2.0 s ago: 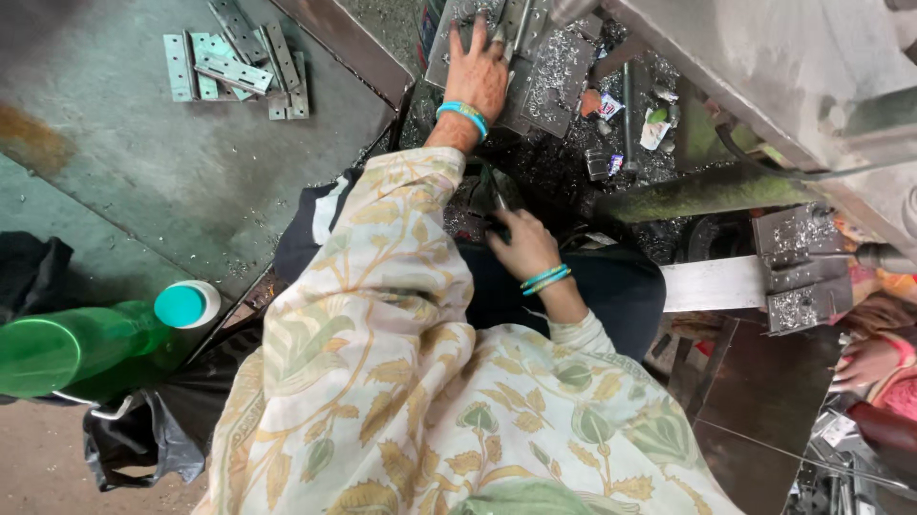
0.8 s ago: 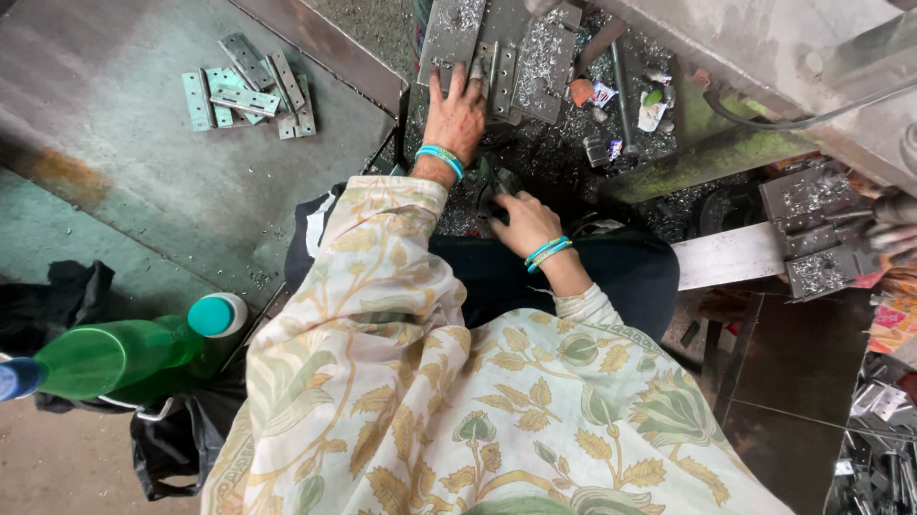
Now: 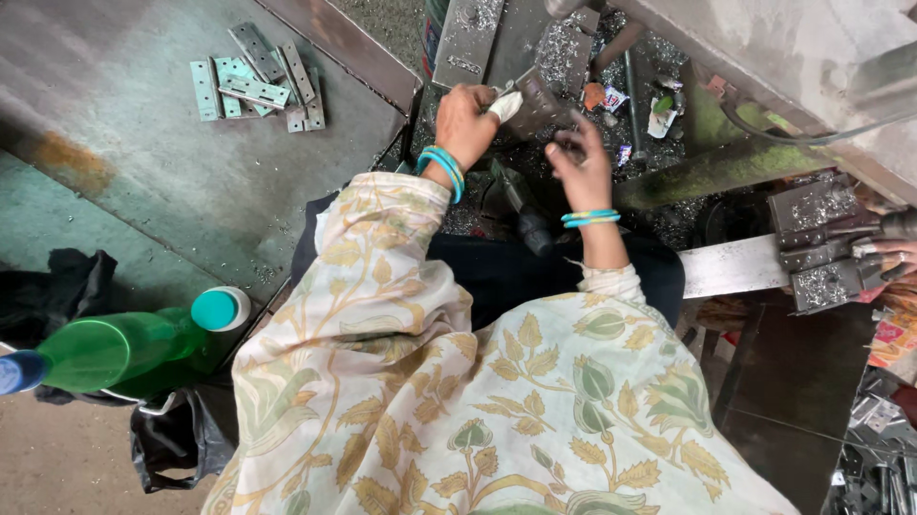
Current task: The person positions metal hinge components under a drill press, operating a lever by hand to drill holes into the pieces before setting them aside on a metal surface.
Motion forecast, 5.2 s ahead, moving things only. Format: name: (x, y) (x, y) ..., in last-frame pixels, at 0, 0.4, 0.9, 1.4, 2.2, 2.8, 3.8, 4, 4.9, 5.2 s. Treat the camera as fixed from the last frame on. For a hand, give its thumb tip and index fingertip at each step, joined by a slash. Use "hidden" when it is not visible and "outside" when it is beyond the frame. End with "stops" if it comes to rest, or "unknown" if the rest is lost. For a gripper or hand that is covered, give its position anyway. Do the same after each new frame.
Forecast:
metal lever with black grip: (521, 212) (521, 212) (517, 192) (498, 225) (510, 206) (509, 199) (497, 201) (496, 192) (502, 189) (504, 193)
steel butt hinge: (536, 106) (528, 91) (508, 70) (515, 64) (522, 38) (522, 13) (518, 21) stops
steel butt hinge: (295, 73) (295, 73) (295, 73) (295, 73) (295, 73) (295, 73) (295, 73) (295, 73) (314, 101) (491, 57)
steel butt hinge: (307, 109) (307, 109) (307, 109) (307, 109) (307, 109) (307, 109) (278, 70) (272, 62) (332, 142) (314, 145)
left hand: (495, 113)/(496, 102) (480, 85)/(471, 43) (499, 109)/(496, 93) (501, 103)/(497, 90) (506, 76)/(502, 62) (509, 76)/(502, 60) (327, 86)/(320, 67) (306, 107)/(292, 85) (319, 119)/(322, 95) (461, 93)/(494, 53)
right hand: (549, 149)/(570, 115) (547, 113)/(549, 99) (515, 197)/(519, 167) (489, 259)/(499, 213) (506, 234)/(509, 213) (505, 230)/(508, 209) (492, 226)/(495, 207) (492, 224)/(494, 203) (496, 223)/(499, 203) (497, 225)/(502, 200)

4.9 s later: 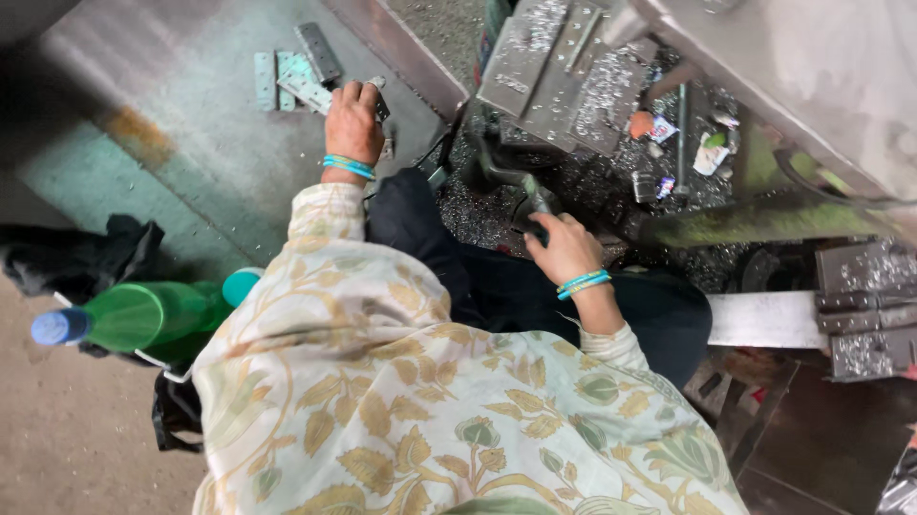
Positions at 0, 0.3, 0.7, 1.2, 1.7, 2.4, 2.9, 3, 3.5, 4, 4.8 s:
metal lever with black grip: (537, 205) (540, 209) (538, 210) (537, 209) (541, 200) (533, 234) (530, 241) (533, 233) (529, 243) (530, 238) (538, 214)
steel butt hinge: (371, 100) (549, 77) (556, 98) (556, 97) (556, 81) (574, 58) (576, 53) (573, 52) (576, 49) (582, 43) (548, 110)
steel butt hinge: (381, 140) (362, 141) stops
left hand: (373, 116)/(380, 95) (512, 107)/(550, 73) (536, 155)/(551, 126) (541, 122)/(538, 116) (544, 116)/(542, 105) (548, 111)/(547, 100) (553, 97)/(552, 89) (552, 94)/(551, 84) (552, 86)/(551, 78) (563, 87)/(560, 70) (525, 154)/(526, 137)
right hand: (528, 236)/(534, 217) (528, 239)/(536, 214) (528, 237)/(538, 218) (528, 236)/(537, 216) (531, 230)/(542, 208) (525, 266)/(530, 240) (519, 268)/(526, 248) (525, 264)/(533, 242) (517, 273)/(522, 252) (517, 271)/(523, 246) (530, 241)/(538, 220)

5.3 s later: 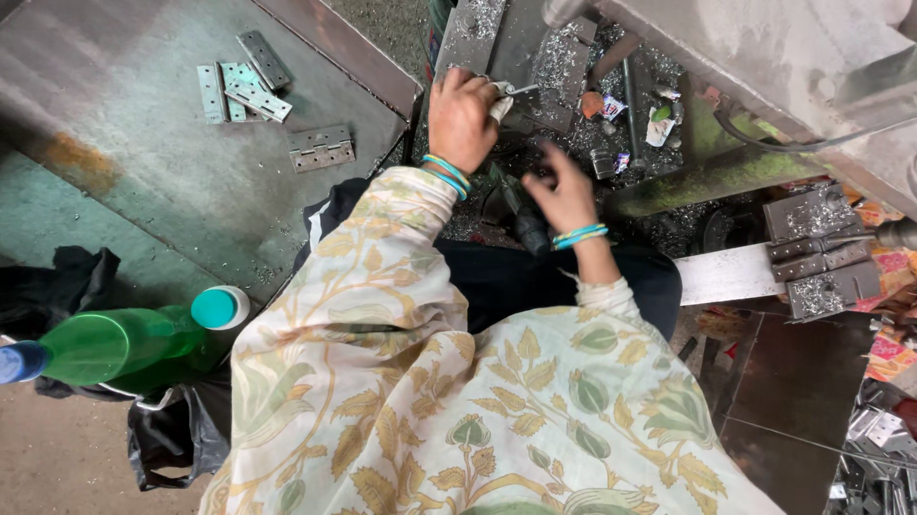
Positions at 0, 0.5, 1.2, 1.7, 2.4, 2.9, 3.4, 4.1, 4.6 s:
metal lever with black grip: (520, 212) (520, 212) (508, 212) (511, 203) (502, 216) (510, 200) (501, 215) (505, 202) (516, 213)
steel butt hinge: (510, 94) (523, 94) (513, 71) (518, 62) (517, 46) (524, 35) (513, 40) (519, 51) (519, 51)
left hand: (487, 117)/(496, 96) (481, 81)/(480, 52) (500, 107)/(499, 94) (503, 94)/(499, 86) (504, 77)/(501, 67) (510, 76)/(508, 63) (494, 66)/(490, 51) (497, 123)/(506, 97) (500, 119)/(504, 108)
right hand: (528, 180)/(547, 139) (539, 122)/(538, 108) (503, 245)/(509, 213) (509, 240)/(512, 217) (495, 252)/(500, 231) (511, 230)/(514, 211) (498, 247)/(501, 210) (501, 228)/(506, 208) (523, 187)/(549, 140)

